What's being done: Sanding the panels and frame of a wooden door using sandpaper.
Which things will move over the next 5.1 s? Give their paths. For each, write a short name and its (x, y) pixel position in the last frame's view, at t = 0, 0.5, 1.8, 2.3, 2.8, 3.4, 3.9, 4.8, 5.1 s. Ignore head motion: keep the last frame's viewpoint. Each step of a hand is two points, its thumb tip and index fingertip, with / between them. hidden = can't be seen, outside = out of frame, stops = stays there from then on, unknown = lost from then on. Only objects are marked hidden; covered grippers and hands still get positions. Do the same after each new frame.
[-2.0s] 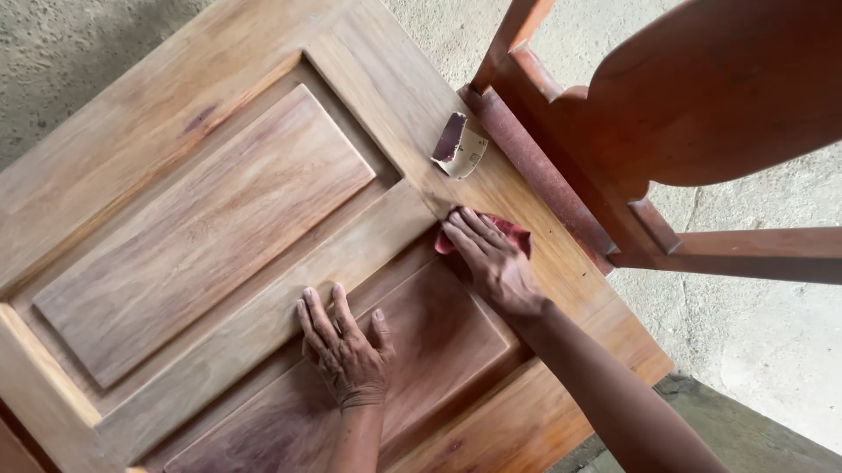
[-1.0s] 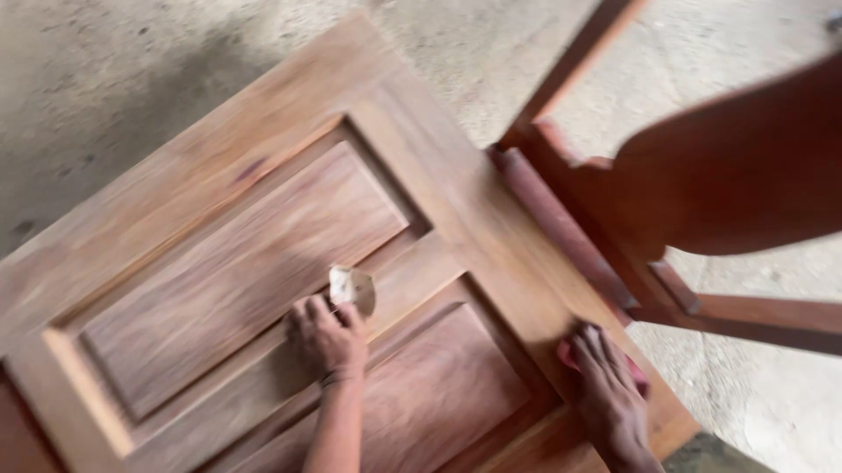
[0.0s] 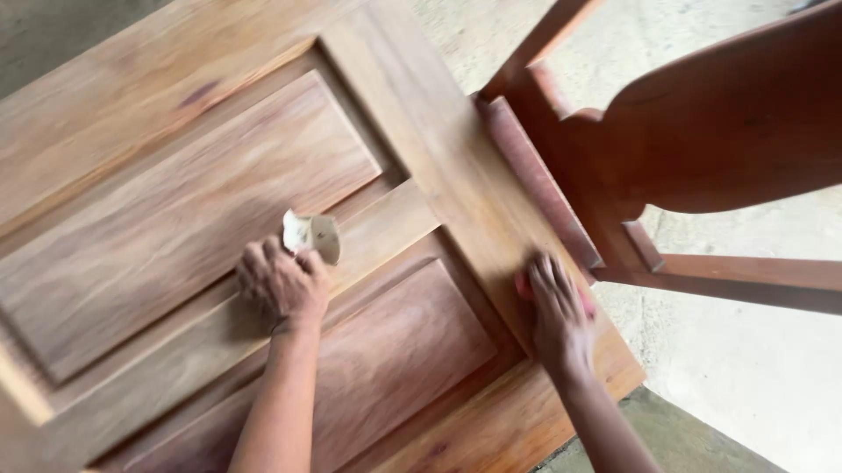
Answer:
red and black sandpaper: (555, 292) (580, 261) (587, 240) (577, 224) (569, 273) (598, 346) (615, 354) (482, 159) (534, 243)
curled beige-backed sandpaper scrap: (311, 238) (322, 232) (320, 217) (312, 213) (326, 210) (327, 212) stops
left hand: (301, 248)/(280, 246) (309, 238)/(295, 247) (310, 238)/(296, 245) (298, 240)/(288, 242) (311, 239)/(300, 243) (309, 234)/(298, 244) stops
right hand: (543, 276)/(536, 251) (571, 258)/(560, 225) (563, 250)/(561, 211) (565, 241)/(564, 207) (550, 287)/(548, 250) (573, 345)/(570, 312) (585, 353)/(583, 322) (459, 197)/(446, 152) (497, 253)/(487, 217)

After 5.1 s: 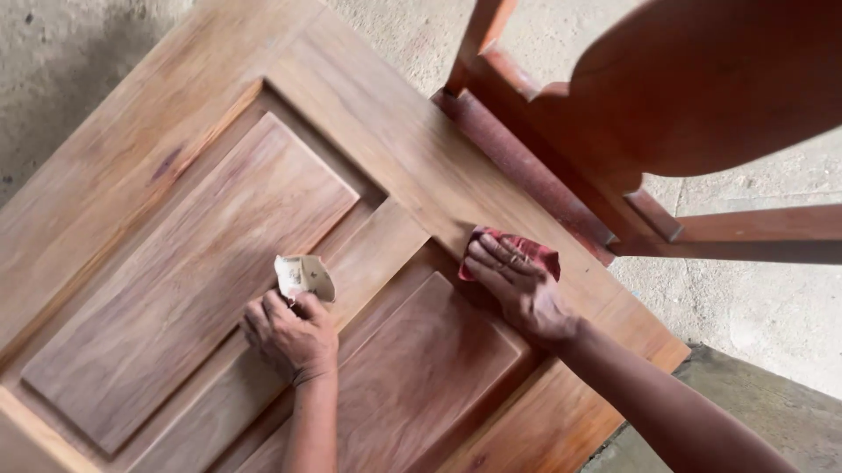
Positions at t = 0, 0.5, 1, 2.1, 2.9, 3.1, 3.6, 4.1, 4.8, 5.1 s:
red and black sandpaper: (510, 256) (447, 211) (622, 366) (555, 298) (591, 299) (503, 198) (505, 193) (666, 398) (629, 344) (610, 382)
curled beige-backed sandpaper scrap: (304, 279) (303, 278) (304, 276) (314, 269) (320, 270) (316, 272) (320, 269) (312, 267) (301, 266) (303, 263)
left hand: (295, 293)/(283, 306) (292, 292)/(282, 305) (299, 287)/(289, 302) (312, 278)/(293, 281) (315, 283)/(299, 291) (313, 284)/(299, 293) (314, 281)/(300, 291) (312, 278)/(298, 290) (301, 279)/(289, 293) (300, 284)/(290, 291)
right hand: (477, 273)/(457, 241) (432, 236)/(408, 208) (591, 376)/(579, 342) (536, 312)/(520, 277) (561, 313)/(555, 277) (478, 221)/(475, 183) (464, 211)/(474, 182) (642, 407)/(644, 375) (625, 347)/(626, 314) (603, 367)/(606, 341)

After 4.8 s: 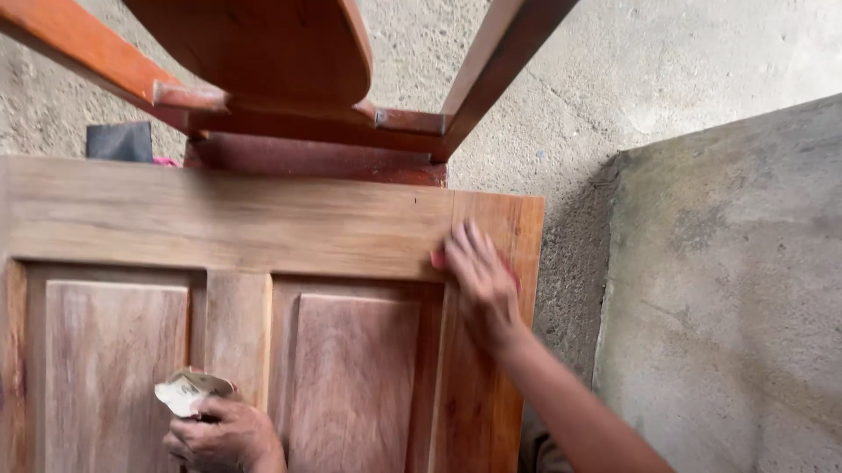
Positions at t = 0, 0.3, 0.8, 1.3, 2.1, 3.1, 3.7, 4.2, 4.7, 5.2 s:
red and black sandpaper: (472, 263) (478, 305) (477, 284) (453, 241) (407, 221) (292, 217) (350, 231) (422, 288) (395, 278) (376, 282)
curled beige-backed sandpaper scrap: (195, 393) (191, 392) (193, 387) (195, 398) (204, 401) (199, 410) (185, 414) (319, 415) (329, 408) (330, 410)
left hand: (201, 405)/(204, 421) (198, 412)/(200, 420) (199, 412)/(199, 422) (200, 406)/(202, 426) (205, 415)/(206, 433) (194, 425)/(194, 436) (188, 430)/(186, 441) (300, 421)/(286, 426) (307, 419)/(304, 422) (306, 422)/(302, 425)
right hand: (473, 267)/(452, 242) (468, 295)/(452, 275) (466, 279)/(449, 258) (450, 245)/(439, 230) (395, 236)/(378, 206) (273, 195)/(234, 200) (352, 258)/(315, 223) (425, 308)/(394, 284) (400, 294)/(367, 282) (379, 296)/(340, 281)

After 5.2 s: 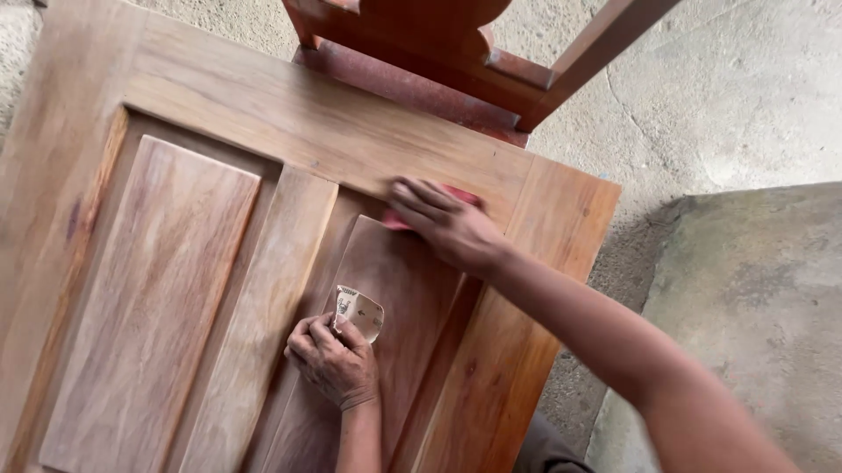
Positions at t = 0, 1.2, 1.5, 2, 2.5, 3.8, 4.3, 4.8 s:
red and black sandpaper: (434, 208) (401, 194) (511, 233) (515, 222) (479, 203) (467, 186) (416, 167) (348, 95)
right hand: (432, 222)/(400, 196) (404, 215)/(374, 186) (498, 247)/(470, 223) (502, 231)/(478, 203) (470, 217)/(441, 188) (452, 207)/(431, 174) (398, 187)/(378, 152) (360, 131)/(338, 101)

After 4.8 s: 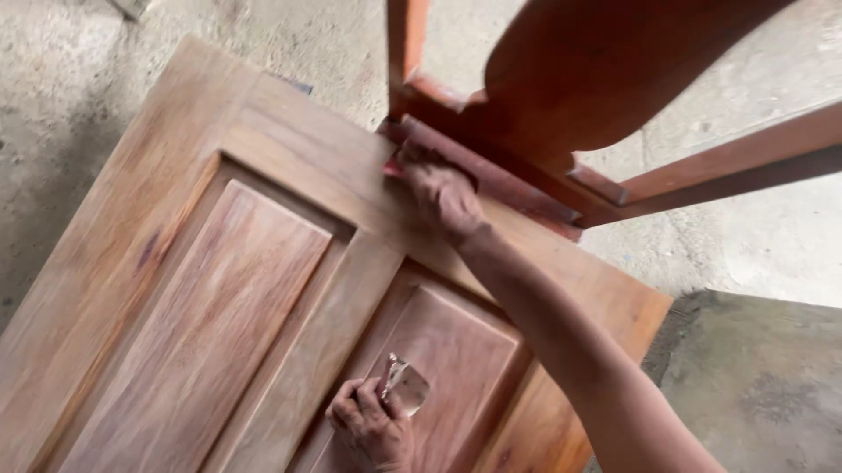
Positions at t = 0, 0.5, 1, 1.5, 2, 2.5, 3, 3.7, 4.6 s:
red and black sandpaper: (426, 168) (609, 307) (635, 270) (651, 289) (634, 324) (627, 325) (644, 284) (613, 353) (613, 331)
curled beige-backed sandpaper scrap: (405, 385) (417, 377) (426, 375) stops
left hand: (385, 380)/(376, 379) (378, 371)/(369, 372) (378, 356)/(365, 363) (379, 354)/(368, 362) (382, 355)/(370, 364) (386, 355)/(373, 360) (386, 354)/(374, 361) (386, 355)/(372, 361) (382, 360)/(370, 365)
right hand: (431, 201)/(416, 172) (589, 325)/(582, 302) (616, 274)/(619, 254) (639, 286)/(650, 272) (632, 314)/(639, 291) (630, 313)/(637, 296) (639, 288)/(644, 272) (609, 344)/(608, 321) (607, 325)/(605, 301)

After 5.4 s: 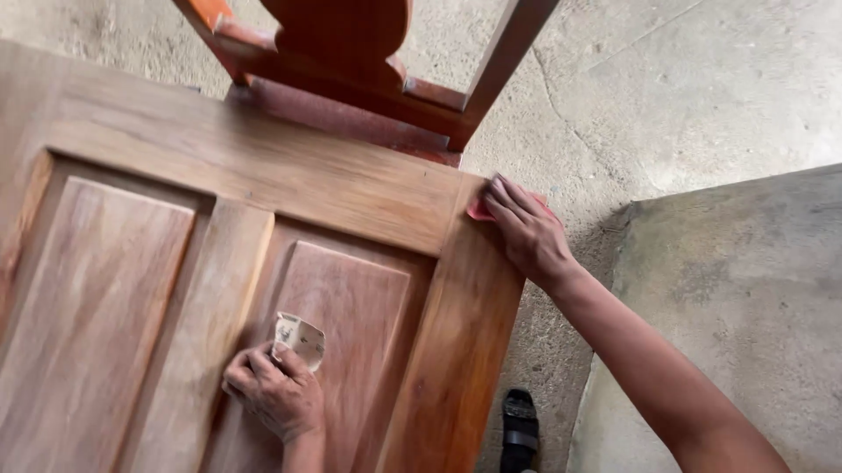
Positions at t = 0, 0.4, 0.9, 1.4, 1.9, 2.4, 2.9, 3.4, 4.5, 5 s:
red and black sandpaper: (509, 206) (508, 209) (502, 342) (505, 365) outside outside outside outside (429, 449) (455, 431)
curled beige-backed sandpaper scrap: (299, 342) (299, 347) (305, 352) (321, 420) outside stops
left hand: (280, 345)/(270, 348) (267, 340)/(258, 349) (268, 327)/(254, 338) (307, 374)/(264, 371) outside outside outside outside (449, 460)/(453, 440) (476, 431)/(478, 414)
right hand: (501, 216)/(486, 193) (502, 214)/(482, 198) (502, 347)/(484, 363) (508, 375)/(490, 373) outside (482, 470)/(453, 468) outside (537, 334)/(523, 305) (506, 261)/(496, 252) (511, 285)/(506, 267)

